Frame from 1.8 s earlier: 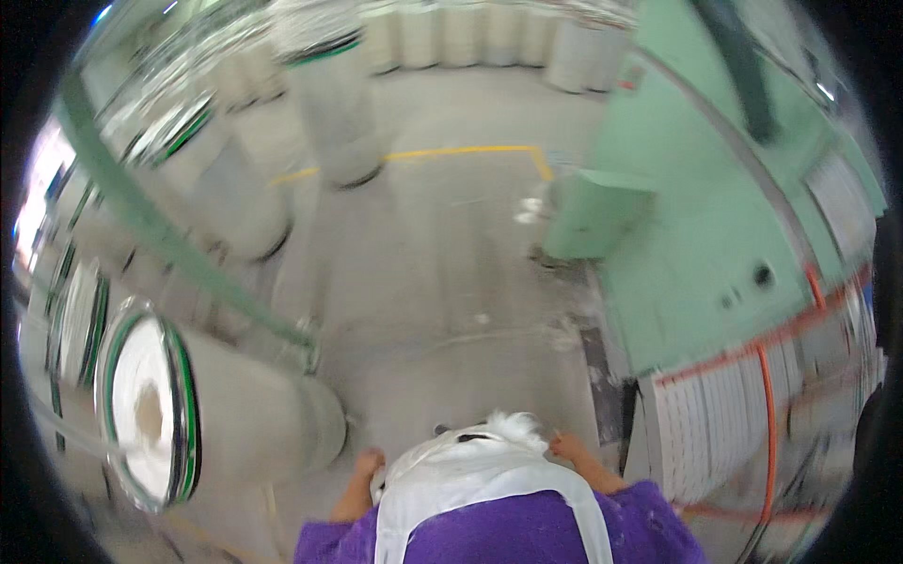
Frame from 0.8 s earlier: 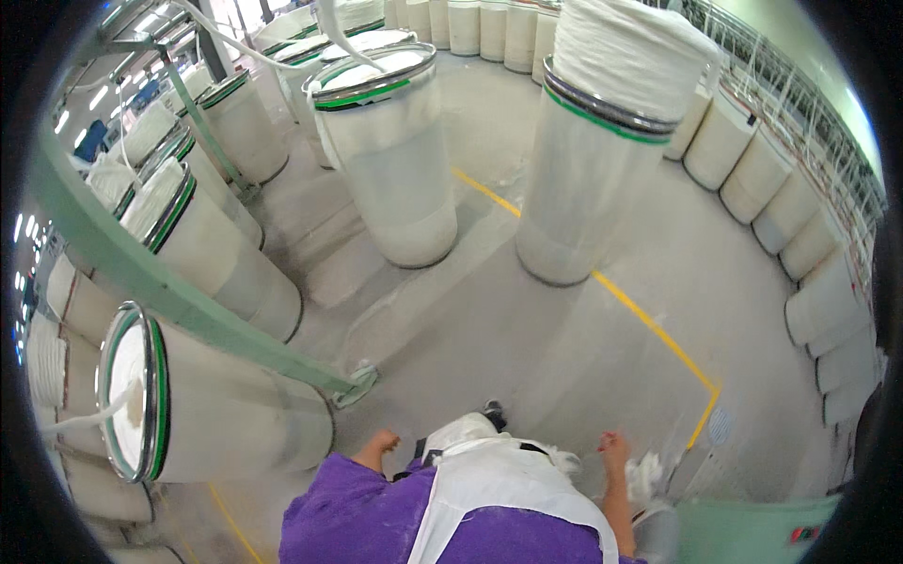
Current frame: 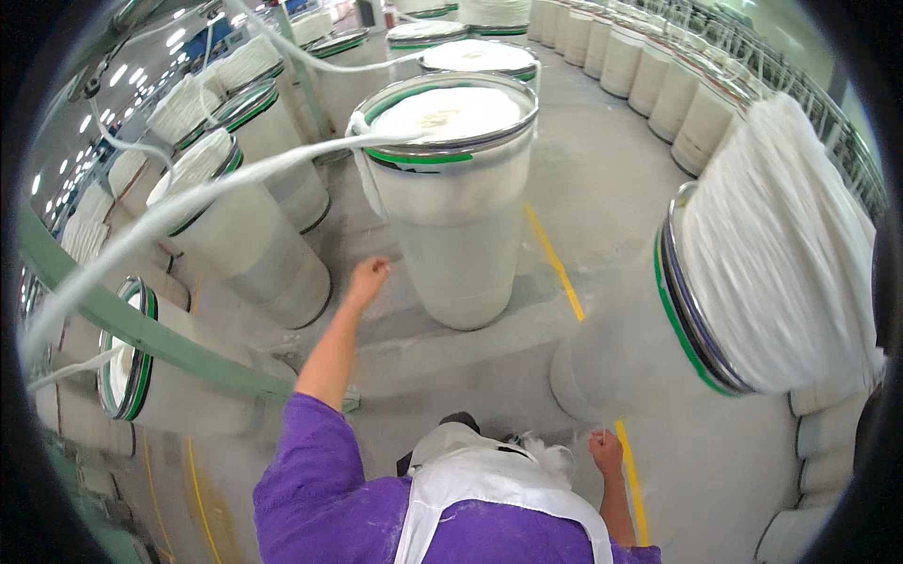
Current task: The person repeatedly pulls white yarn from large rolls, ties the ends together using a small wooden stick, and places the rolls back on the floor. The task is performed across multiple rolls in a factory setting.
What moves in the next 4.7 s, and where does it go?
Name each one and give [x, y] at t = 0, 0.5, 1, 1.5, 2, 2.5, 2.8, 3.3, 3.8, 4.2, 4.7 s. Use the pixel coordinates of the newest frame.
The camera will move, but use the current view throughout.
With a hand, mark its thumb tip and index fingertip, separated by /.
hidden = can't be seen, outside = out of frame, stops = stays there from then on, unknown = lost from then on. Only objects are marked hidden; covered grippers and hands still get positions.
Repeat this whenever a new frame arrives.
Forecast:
partly filled green-banded yarn can: [451, 197] [451, 197] [450, 179] [435, 201] [385, 275] [323, 354] [303, 363] [300, 354] stops
small wooden stick: hidden hidden hidden hidden hidden [404, 222] [421, 293] [464, 445] hidden hidden hidden
white yarn strand: [367, 172] [367, 172] [350, 158] [379, 261] [448, 362] [382, 460] [354, 463] [428, 419] [398, 432] [362, 422] [393, 437]
left hand: [386, 268]/[384, 261] [332, 128]/[332, 136] [349, 135]/[350, 136] [368, 227]/[351, 227] [399, 348]/[358, 358] [311, 473]/[288, 472] [291, 478]/[267, 478] [312, 485]/[306, 469] [374, 425]/[376, 402] [408, 414]/[413, 402] [441, 447]/[439, 436]
right hand: [590, 439]/[593, 436] [566, 337]/[569, 334] [526, 179]/[531, 179] [555, 154]/[548, 161] [484, 154]/[478, 162] [381, 218]/[391, 233] [385, 396]/[391, 407] [427, 436]/[419, 440] [694, 398]/[683, 393] [757, 392]/[759, 389] [746, 376]/[750, 374]

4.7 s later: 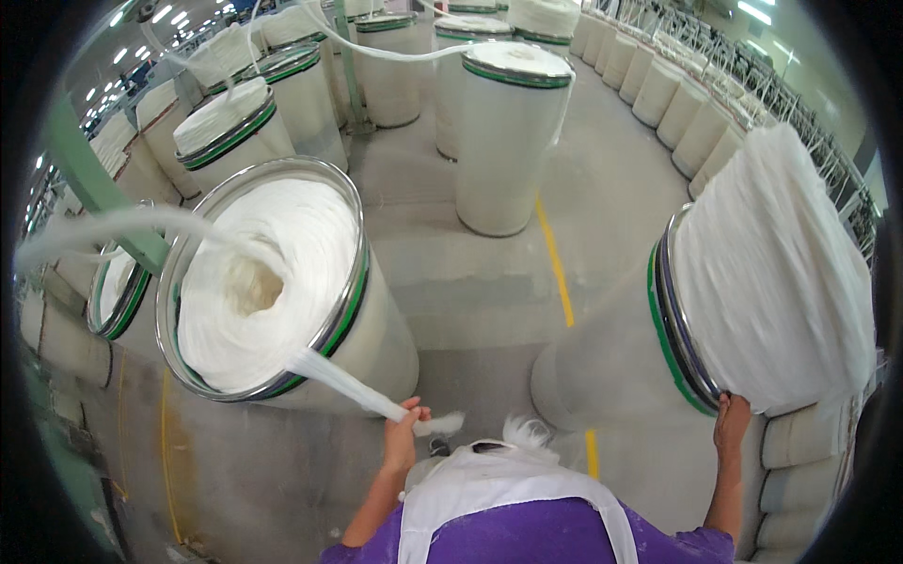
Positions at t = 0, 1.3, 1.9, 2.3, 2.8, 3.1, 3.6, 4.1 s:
can piled high with white yarn: [713, 303] [716, 321] [652, 510] stops
small wooden stick: hidden hidden [823, 370] [627, 494] [554, 513] [533, 535] [533, 533] hidden
white yarn strand: [370, 396] [368, 397] [370, 385] [363, 409] [406, 472] [401, 476] [387, 445] [376, 465]
white yarn strand: hidden [720, 307] [683, 329] [577, 436] [601, 456] [585, 465] stops
left hand: [415, 410]/[415, 400] [419, 421]/[416, 411] [421, 436]/[418, 425] [444, 506]/[444, 499] [459, 504]/[480, 491] [474, 510]/[491, 492] [455, 490]/[469, 477] [464, 505]/[460, 468]
right hand: [722, 397]/[726, 397] [616, 491]/[604, 467] [736, 365]/[740, 364] [498, 524]/[494, 519] [540, 474]/[534, 479] [496, 525]/[504, 501] [498, 520]/[511, 509] [496, 527]/[506, 522]

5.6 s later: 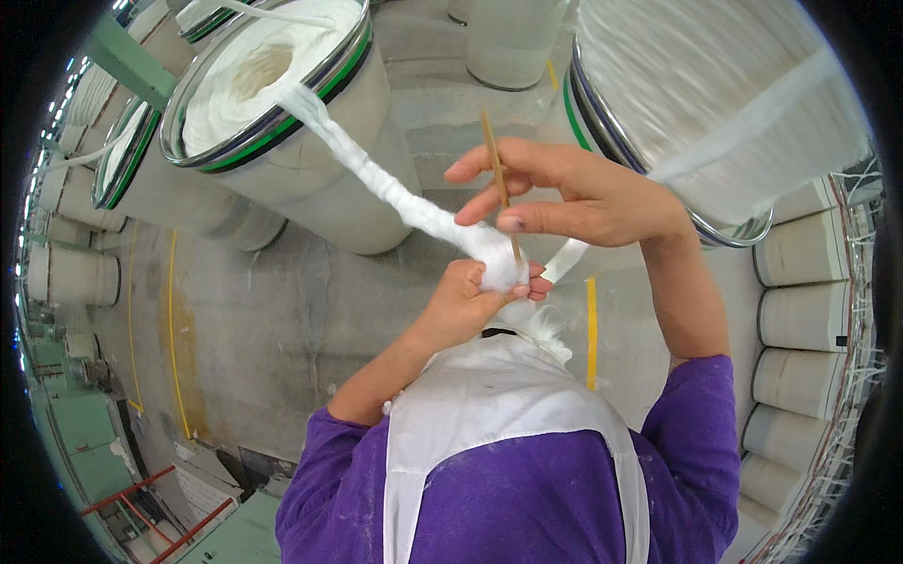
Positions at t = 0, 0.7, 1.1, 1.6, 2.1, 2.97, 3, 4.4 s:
small wooden stick: [501, 183] [452, 169] [449, 176] [413, 154] [522, 244] hidden hidden hidden
white yarn strand: [388, 190] [379, 163] [377, 156] [361, 144] [339, 166] hidden hidden hidden
white yarn strand: [567, 258] [555, 259] [552, 271] [537, 267] [588, 233] hidden hidden hidden
left hand: [528, 289]/[541, 272] [512, 265]/[530, 244] [492, 254]/[512, 243] [472, 242]/[497, 261] [349, 230]/[363, 239] [590, 279]/[584, 279] [594, 275]/[588, 275] [571, 6]/[562, 5]
right hand: [490, 213]/[480, 187] [462, 212]/[458, 196] [445, 187]/[442, 181] [401, 148]/[414, 149] [520, 253]/[522, 237] [695, 311]/[689, 307] [692, 315]/[688, 313] [648, 19]/[644, 24]

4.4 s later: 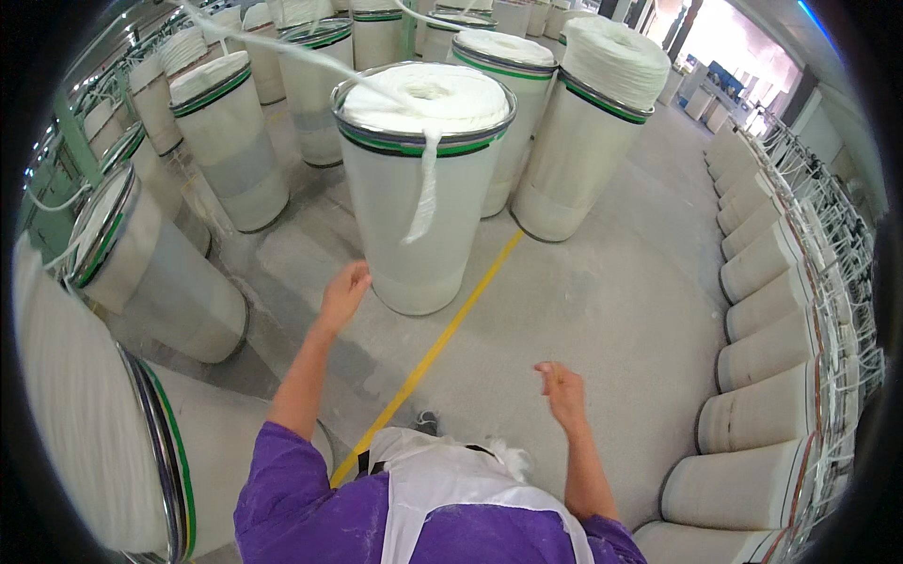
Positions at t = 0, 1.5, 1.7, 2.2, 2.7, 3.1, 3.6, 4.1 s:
partly filled green-banded yarn can: [420, 183] [384, 80] [371, 71] [367, 56] [359, 64] [351, 55] [335, 49] [347, 51]
can piled high with white yarn: [586, 134] [586, 134] [608, 117] [594, 123] [601, 124] [608, 137] [580, 136] [544, 122]
white yarn strand: [425, 190] [397, 106] [385, 89] [406, 70] [378, 77] [373, 77] [355, 76] [362, 92]
left hand: [367, 283]/[364, 273] [364, 90]/[354, 92] [355, 75]/[345, 81] [386, 67]/[379, 69] [349, 70]/[339, 74] [346, 81]/[339, 80] [330, 84]/[321, 80] [334, 98]/[323, 94]
right hand: [551, 368]/[542, 371] [531, 71]/[529, 76] [563, 74]/[563, 77] [573, 76]/[577, 81] [581, 89]/[587, 96] [604, 115]/[612, 119] [546, 101]/[553, 109] [471, 84]/[481, 79]

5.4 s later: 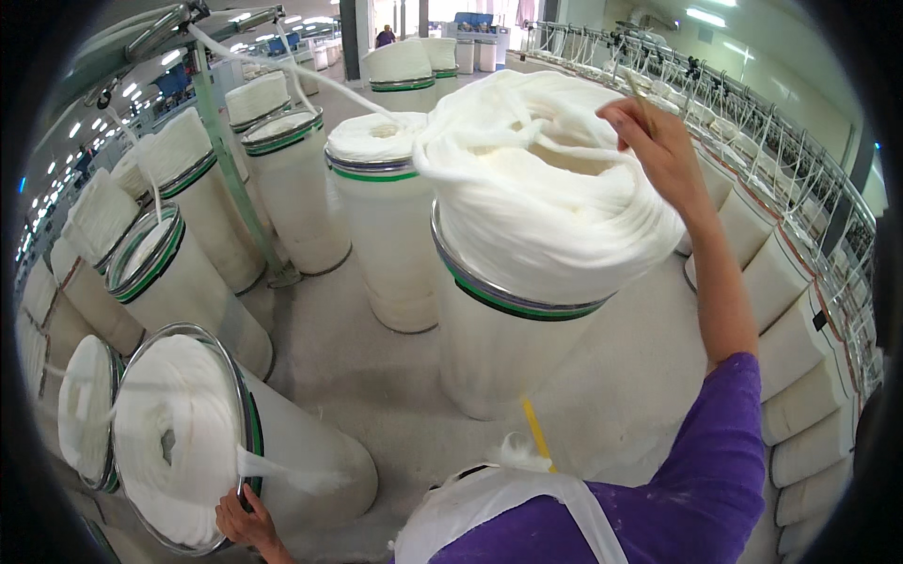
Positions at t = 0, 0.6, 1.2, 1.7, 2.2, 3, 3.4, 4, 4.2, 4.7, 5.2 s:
small wooden stick: [638, 102] [515, 50] [458, 441] [433, 406] [466, 367] hidden hidden [483, 404] [495, 393] [481, 391] [482, 389]
white yarn strand: [289, 471] [286, 474] [286, 474] [286, 474] [286, 474] [286, 474] [286, 474] [302, 456] [329, 463] [347, 451] [351, 452]
white yarn strand: [557, 145] [470, 102] [427, 431] [429, 427] [466, 440] [472, 428] [453, 425] [465, 400] [474, 390] [462, 389] [463, 386]
left hand: [244, 487]/[236, 493] [276, 510]/[261, 500] [358, 442]/[360, 419] [448, 440]/[461, 438] [441, 439]/[458, 433] [395, 442]/[409, 427] [421, 443]/[422, 429] [357, 451]/[361, 446] [417, 453]/[422, 446] [394, 418]/[406, 401] [421, 420]/[424, 410]
right hand: [613, 121]/[601, 121] [494, 78]/[498, 77] [468, 440]/[450, 436] [432, 443]/[443, 425] [428, 374]/[438, 384] [534, 459]/[536, 453] [453, 441]/[445, 429] [454, 397]/[460, 409] [466, 385]/[470, 397] [458, 409]/[450, 391] [450, 410]/[443, 390]

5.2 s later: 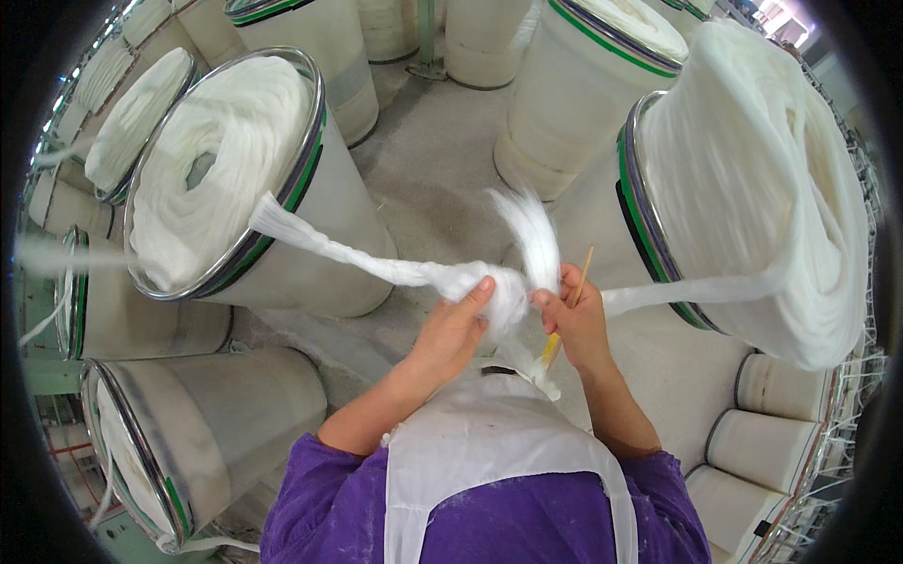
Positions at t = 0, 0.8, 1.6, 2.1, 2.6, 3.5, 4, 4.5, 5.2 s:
small wooden stick: [573, 303] [561, 323] [513, 213] [537, 239] [517, 227] [465, 225] [452, 174] hidden hidden
white yarn strand: [388, 268] [380, 262] [389, 269] [385, 269] [386, 262] [371, 238] [362, 234] [305, 243] [323, 236]
white yarn strand: [553, 282] [587, 302] [581, 333] [585, 318] [588, 322] [558, 336] [543, 342] [598, 328] [511, 166]
left hand: [487, 284]/[497, 275] [500, 291]/[507, 254] [538, 337]/[542, 297] [540, 343]/[542, 332] [543, 333]/[557, 332] [500, 311]/[516, 314] [463, 292]/[489, 322] [286, 262]/[295, 259] [385, 317]/[390, 317]
right hand: [526, 298]/[534, 271] [526, 323]/[529, 324] [470, 186]/[460, 205] [522, 283]/[514, 260] [504, 281]/[502, 257] [446, 260]/[445, 247] [472, 114]/[454, 125] [582, 359]/[570, 352] [701, 315]/[710, 310]

